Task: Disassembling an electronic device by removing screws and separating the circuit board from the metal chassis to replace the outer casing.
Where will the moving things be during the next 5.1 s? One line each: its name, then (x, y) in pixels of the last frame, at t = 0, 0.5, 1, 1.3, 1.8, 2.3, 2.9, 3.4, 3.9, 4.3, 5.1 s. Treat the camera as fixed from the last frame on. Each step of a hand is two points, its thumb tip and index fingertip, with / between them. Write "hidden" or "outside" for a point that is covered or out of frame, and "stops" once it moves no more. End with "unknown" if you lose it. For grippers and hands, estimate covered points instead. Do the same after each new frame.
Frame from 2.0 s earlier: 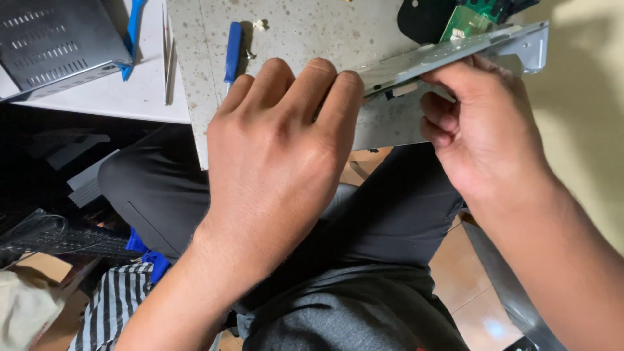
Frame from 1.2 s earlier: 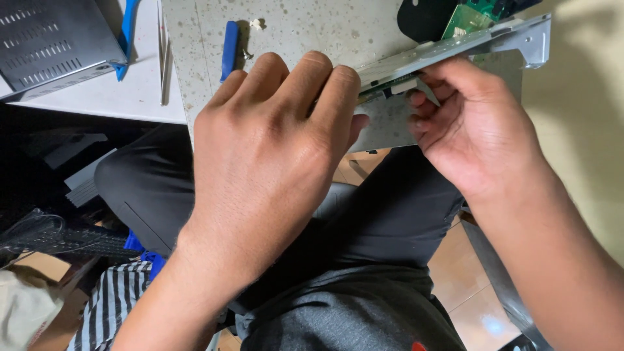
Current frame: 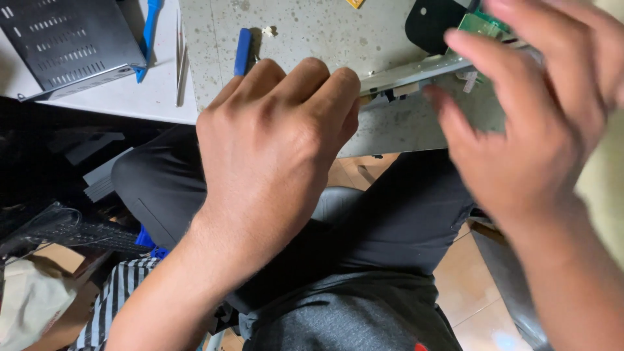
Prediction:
metal chassis with green circuit board: (405, 80) (369, 65) (344, 46) (349, 86) (341, 105) (342, 103) (355, 103) stops
blue-handled screwdriver: (242, 55) (242, 55) (242, 55) (242, 55) (242, 55) (242, 55) (242, 55) (220, 27) (213, 26) (366, 51) (410, 96)
left hand: (334, 76)/(321, 112) (357, 54)/(312, 31) (270, 51)/outside (277, 78)/(240, 9) (280, 90)/(266, 59) (278, 87)/(276, 75) (287, 90)/(243, 53) (228, 65)/(203, 35) (214, 64)/(188, 19) (373, 110)/(344, 68) (381, 116)/(388, 88)
right hand: (432, 52)/(454, 40) (423, 37)/(421, 26) (419, 26)/outside (400, 60)/outside (379, 70)/(372, 30) (320, 171)/(316, 101) (350, 167)/(389, 100) (353, 155)/(383, 96) (351, 158)/(390, 101) (360, 150)/(391, 99) (357, 154)/(391, 106)

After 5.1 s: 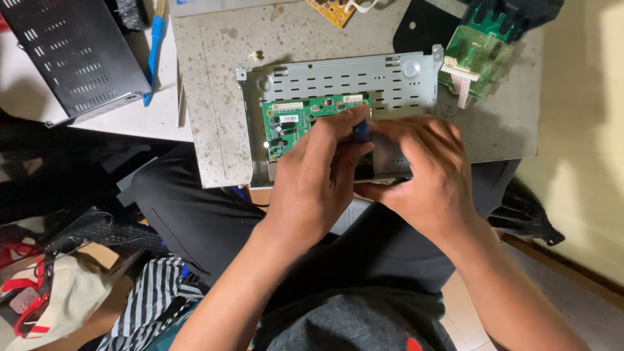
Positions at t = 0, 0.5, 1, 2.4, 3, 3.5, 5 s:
blue-handled screwdriver: (360, 132) (386, 145) (382, 151) (376, 138) (365, 123) (367, 133) (368, 132)
left hand: (358, 140)/(358, 115) (379, 152)/(398, 120) (365, 151)/(379, 136) (371, 142)/(373, 133) (368, 132)/(366, 126) (370, 144)/(368, 137) (377, 141)/(385, 75)
right hand: (340, 175)/(371, 128) (369, 184)/(393, 99) (349, 164)/(382, 138) (373, 149)/(384, 103) (375, 118)/(370, 104) (376, 135)/(367, 111) (374, 138)/(361, 113)

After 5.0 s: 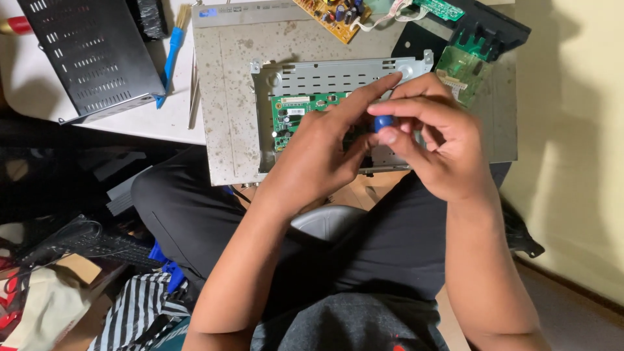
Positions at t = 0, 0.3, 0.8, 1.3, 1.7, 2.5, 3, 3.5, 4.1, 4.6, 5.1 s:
blue-handled screwdriver: (381, 124) (388, 130) (385, 135) (374, 132) hidden hidden hidden hidden hidden (216, 106) hidden
left hand: (386, 134)/(396, 76) (383, 144)/(401, 90) (377, 151)/(406, 87) (379, 132)/(387, 136) (396, 141)/(408, 109) (389, 143)/(412, 121) (396, 143)/(415, 115) (402, 147)/(421, 117) (385, 144)/(374, 148) (221, 115)/(235, 99) (269, 116)/(265, 79)
right hand: (385, 130)/(373, 109) (373, 139)/(391, 121) (380, 143)/(385, 122) (427, 119)/(411, 109) (428, 113)/(410, 104) (394, 131)/(378, 95) (397, 128)/(371, 97) (368, 114)/(376, 108) (387, 132)/(366, 90) (360, 130)/(357, 85) (346, 139)/(349, 86)

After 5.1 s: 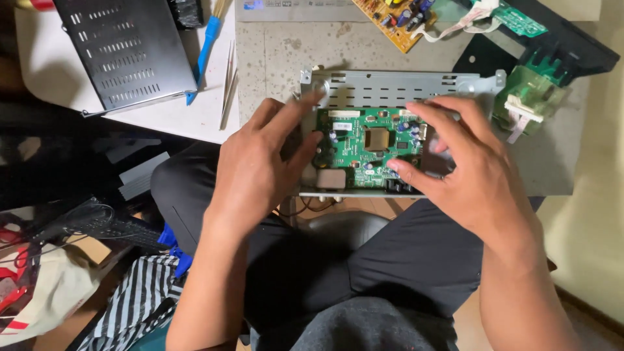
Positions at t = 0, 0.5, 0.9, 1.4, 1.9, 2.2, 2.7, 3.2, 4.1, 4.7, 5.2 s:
blue-handled screwdriver: hidden hidden hidden hidden (275, 185) (273, 188) (270, 184) (198, 64) outside (304, 107) (377, 97)
left hand: (317, 134)/(318, 94) (314, 138)/(311, 118) (307, 135)/(312, 113) (305, 209)/(296, 145) (316, 199)/(293, 123) (315, 195)/(309, 132) (323, 204)/(313, 142) (233, 52)/(229, 53) outside (351, 104)/(345, 89) (404, 93)/(409, 85)
right hand: (398, 165)/(410, 109) (396, 156)/(401, 102) (398, 150)/(400, 106) (410, 214)/(433, 147) (430, 205)/(481, 114) (439, 198)/(468, 132) (464, 197)/(474, 179) (500, 169)/(496, 158) (497, 154)/(485, 158) (423, 137)/(419, 137) (415, 134)/(431, 113)

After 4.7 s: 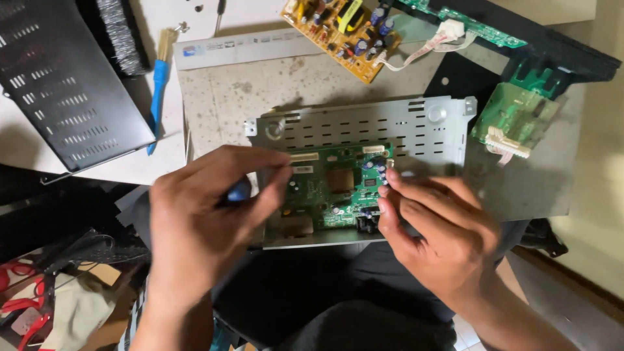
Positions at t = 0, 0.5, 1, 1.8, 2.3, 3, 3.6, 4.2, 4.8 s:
metal chassis with green circuit board: (359, 171) (357, 173) (357, 173) (357, 175) (358, 179) (372, 188) (369, 197) (381, 274) (381, 274)
blue-handled screwdriver: (237, 193) (328, 156) (332, 151) (364, 150) (375, 149) (373, 165) (398, 166) (417, 181) (411, 198)
left hand: (291, 180)/(284, 163) (357, 148)/(362, 138) (359, 145)/(364, 138) (362, 157)/(384, 159) (369, 149)/(375, 154) (402, 191)/(396, 97) (411, 178)/(415, 163) (390, 189)/(424, 178) (397, 204)/(413, 185)
right hand: (384, 193)/(381, 190) (377, 186)/(390, 166) (380, 182)/(423, 179) (371, 187)/(416, 186) (400, 191)/(430, 198) (405, 199)/(401, 186) (406, 205)/(394, 186) (468, 189)/(468, 183) (420, 190)/(407, 182)

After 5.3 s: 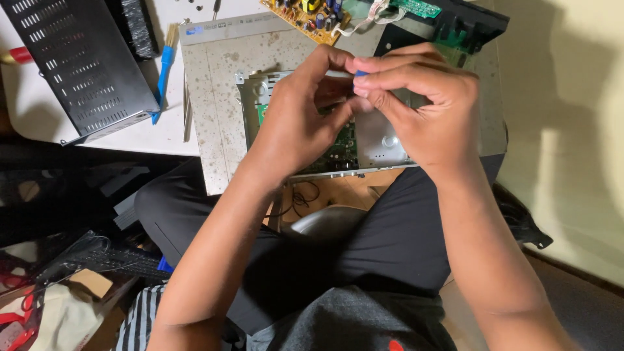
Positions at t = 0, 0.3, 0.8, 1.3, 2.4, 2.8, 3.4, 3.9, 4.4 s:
blue-handled screwdriver: (359, 77) (359, 93) (362, 87) (357, 82) (344, 75) (364, 97) (370, 112) (368, 112) (328, 83)
left hand: (372, 102)/(356, 75) (361, 106)/(361, 68) (361, 100)/(369, 46) (357, 102)/(364, 28) (355, 94)/(354, 24) (380, 113)/(372, 92) (393, 129)/(402, 94) (396, 124)/(404, 96) (349, 104)/(384, 70)
right hand: (354, 82)/(358, 82) (359, 79)/(355, 76) (366, 79)/(358, 64) (351, 85)/(347, 66) (354, 79)/(346, 65) (429, 100)/(418, 98) (417, 126)/(406, 120) (417, 126)/(403, 119) (413, 126)/(401, 122)

